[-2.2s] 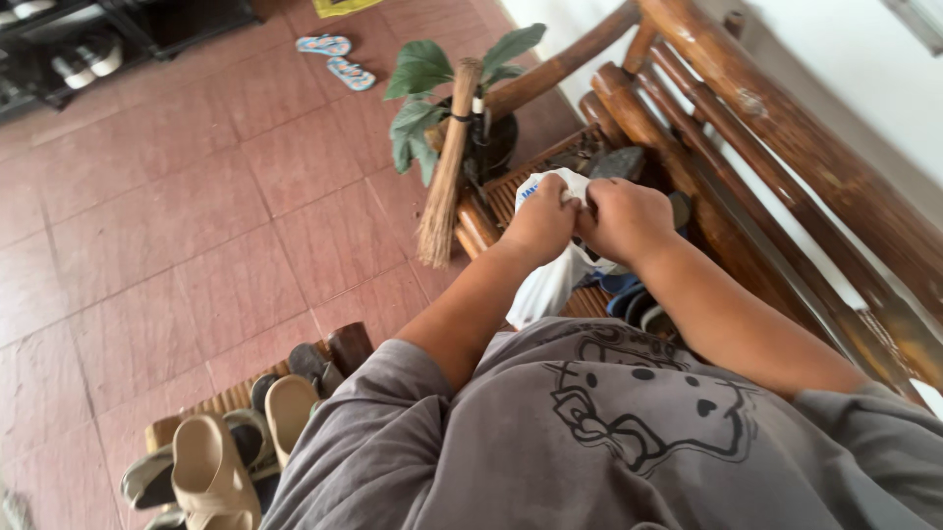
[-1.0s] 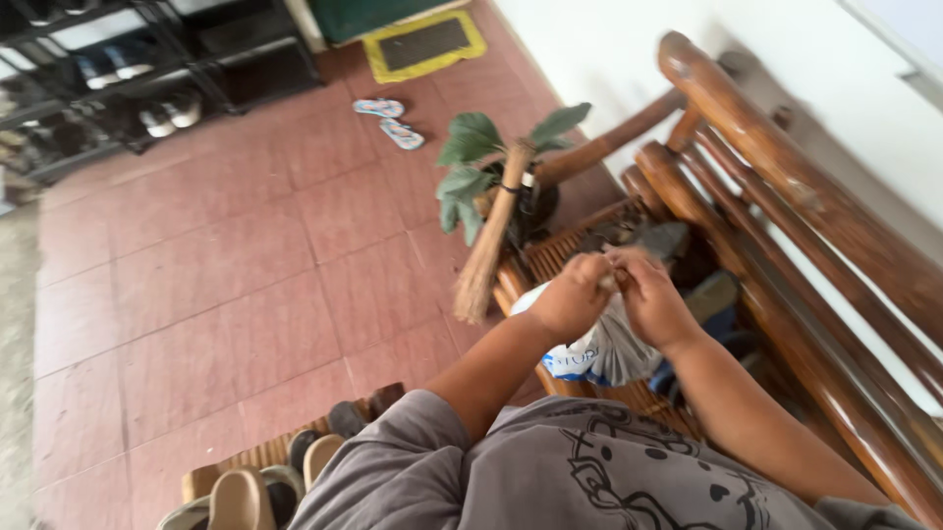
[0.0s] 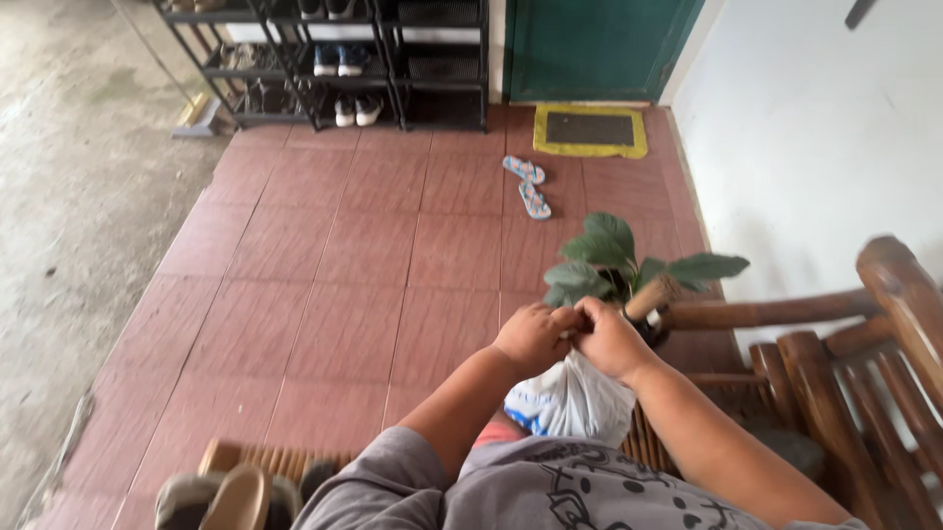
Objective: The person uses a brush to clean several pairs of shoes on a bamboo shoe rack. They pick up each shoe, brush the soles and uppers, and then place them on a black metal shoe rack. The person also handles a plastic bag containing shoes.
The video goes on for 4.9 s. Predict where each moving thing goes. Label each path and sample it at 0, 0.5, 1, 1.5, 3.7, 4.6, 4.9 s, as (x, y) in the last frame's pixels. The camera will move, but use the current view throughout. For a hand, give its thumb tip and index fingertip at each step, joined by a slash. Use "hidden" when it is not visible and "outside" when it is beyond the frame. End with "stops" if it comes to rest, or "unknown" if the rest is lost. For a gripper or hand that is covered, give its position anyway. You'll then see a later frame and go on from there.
white plastic bag with blue print: (570, 397) (501, 254) (439, 187) (422, 109) outside outside outside
left hand: (567, 342)/(574, 327) (506, 212)/(500, 203) (451, 139)/(457, 132) (417, 83)/(409, 85) outside outside outside
right hand: (569, 334)/(571, 320) (511, 215)/(507, 215) (459, 150)/(450, 152) (422, 75)/(430, 71) outside outside outside

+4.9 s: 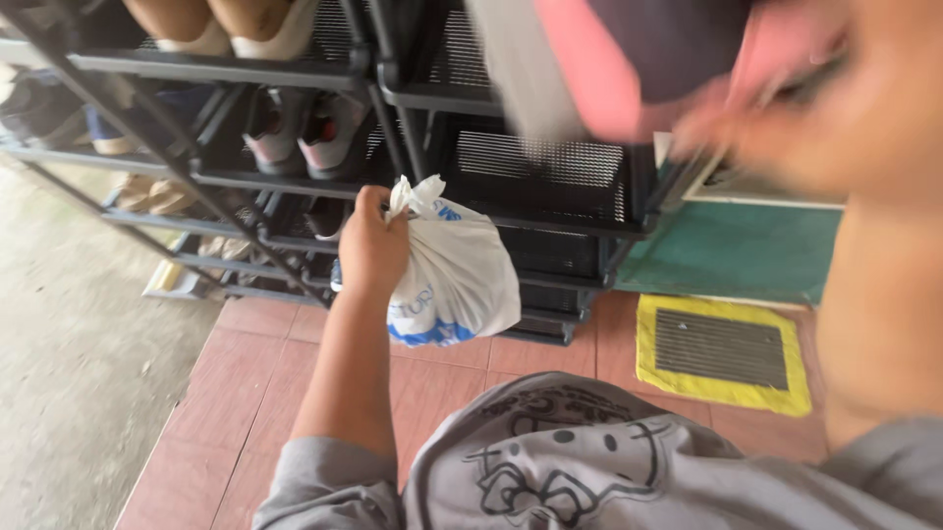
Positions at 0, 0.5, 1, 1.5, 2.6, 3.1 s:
white plastic bag with blue print: (446, 272) (470, 300) (457, 287) (455, 282) (462, 274) (450, 263)
pair of multicolored sneakers: (634, 66) (531, 194) (576, 129) (553, 164) (568, 162) (570, 186)
left hand: (404, 212)/(388, 200) (427, 242)/(410, 229) (418, 240)/(398, 234) (425, 231)/(408, 222) (434, 222)/(418, 211) (390, 190)/(375, 187)
right hand: (686, 128)/(721, 84) (644, 273)/(641, 226) (579, 175)/(590, 149) (548, 204)/(553, 170) (544, 190)/(528, 166) (503, 315)/(506, 234)

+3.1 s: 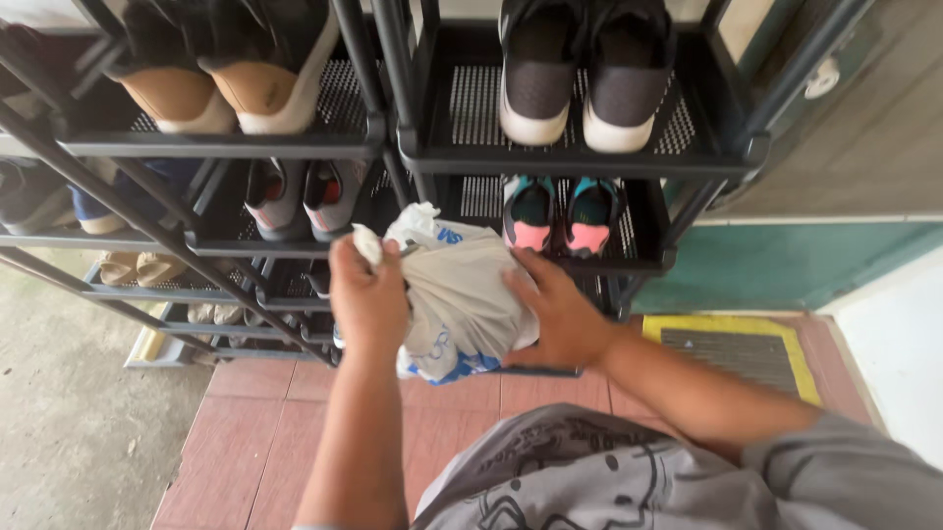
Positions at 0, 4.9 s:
left hand: (392, 237)/(375, 236) (563, 180)/(566, 122)
right hand: (509, 346)/(509, 267) (632, 110)/(655, 71)

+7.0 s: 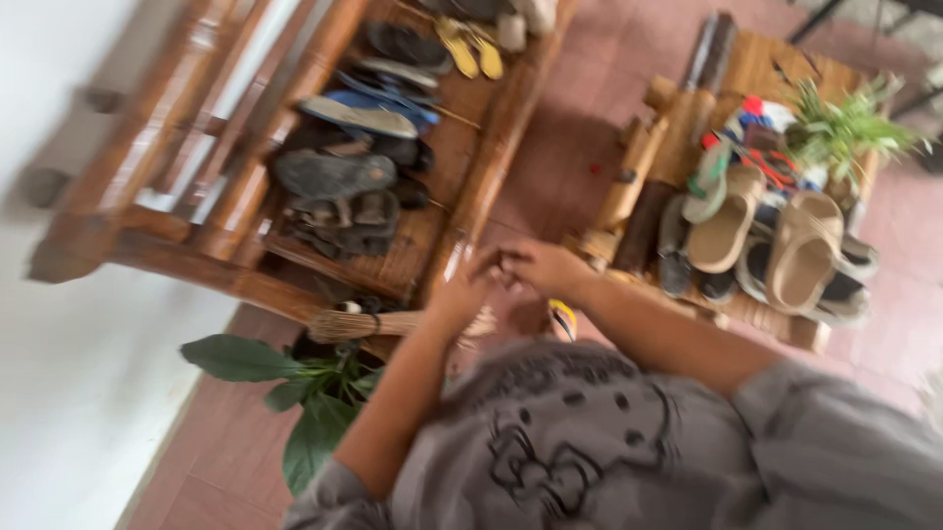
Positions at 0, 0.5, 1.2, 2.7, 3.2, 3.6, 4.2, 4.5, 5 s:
left hand: (498, 275)/(500, 252) (544, 116)/(542, 106) (519, 98)/(510, 89) outside outside outside outside (377, 17)/(363, 31) (381, 39)/(362, 40)
right hand: (505, 268)/(491, 257) (549, 125)/(540, 124) (519, 92)/(507, 102) outside outside outside outside outside outside

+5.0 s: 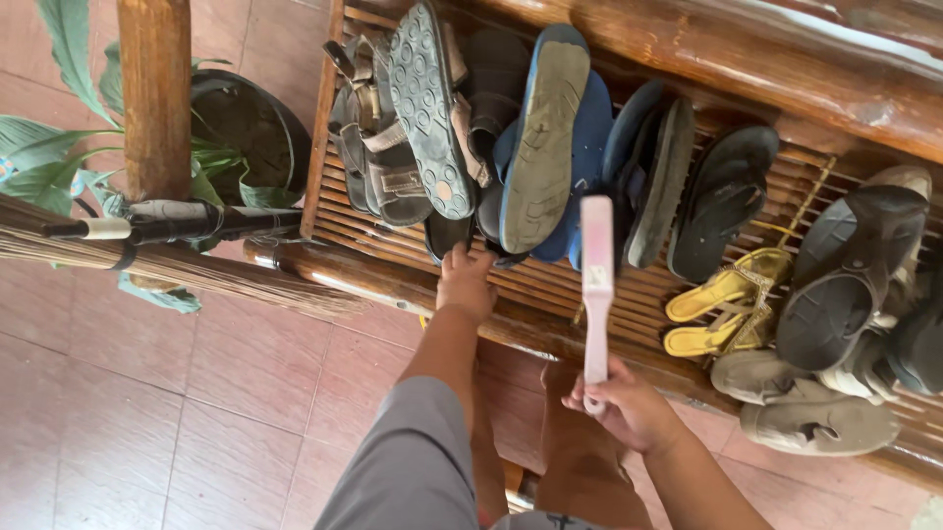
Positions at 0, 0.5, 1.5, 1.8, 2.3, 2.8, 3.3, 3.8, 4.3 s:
pink shoe brush: (597, 287) (585, 274) (766, 307) (708, 300) (669, 297) (693, 270) (536, 203) (374, 426) (209, 421)
black leather loafer: (449, 228) (452, 232) (601, 219) (537, 150) (539, 138) (541, 151) (375, 262) (279, 294) (354, 348)
black leather loafer: (495, 103) (495, 103) (614, 180) (576, 145) (601, 177) stops
left hand: (498, 288)/(495, 251) (511, 274)/(501, 261) (603, 422)/(559, 332) (543, 296)/(540, 241) (515, 184)/(512, 183) (507, 196)/(516, 184) (391, 291)/(371, 249) (258, 440)/(249, 399) (338, 486)/(342, 443)
right hand: (594, 385)/(586, 362) (585, 333)/(577, 321) (737, 360)/(728, 357) (671, 358)/(674, 357) (670, 346)/(655, 342) (707, 359)/(705, 323) (674, 385)/(674, 281) (531, 457)/(495, 392) outside/(407, 458)

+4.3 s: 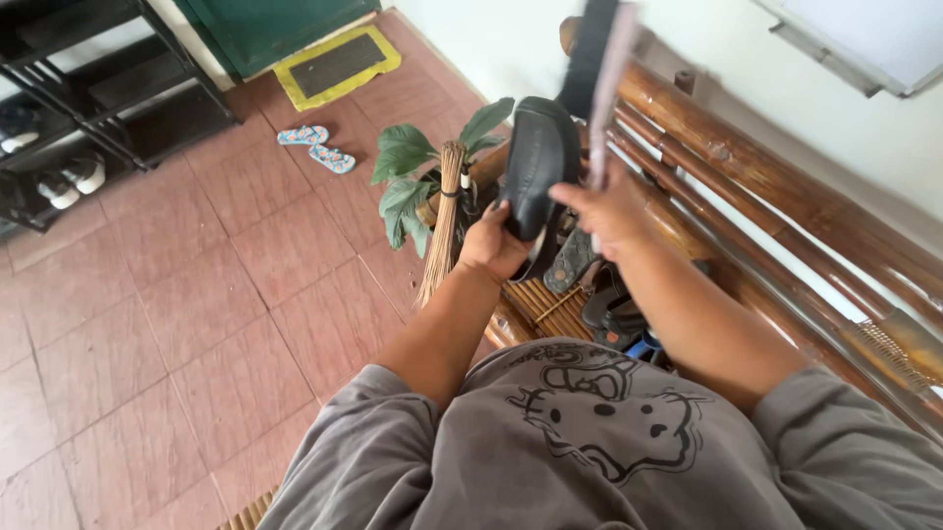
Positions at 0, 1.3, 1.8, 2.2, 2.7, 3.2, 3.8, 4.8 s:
pink shoe brush: (604, 88) (479, 189) (511, 211) (547, 180) (486, 274) (501, 159) (578, 95) (653, 130)
black leather loafer: (538, 174) (406, 164) (439, 193) (438, 142) (418, 190) (429, 217) (488, 181) (536, 191)
left hand: (504, 203)/(516, 192) (413, 175)/(428, 166) (403, 190)/(441, 180) (413, 182)/(447, 167) (424, 199)/(454, 198) (408, 217)/(457, 212) (450, 225)/(507, 220) (501, 278)/(462, 216)
right hand: (561, 191)/(581, 158) (541, 244)/(545, 240) (549, 252)/(558, 248) (581, 231)/(575, 242) (540, 275)/(554, 270) (553, 192)/(571, 183) (539, 132)/(524, 129) (600, 165)/(606, 163)

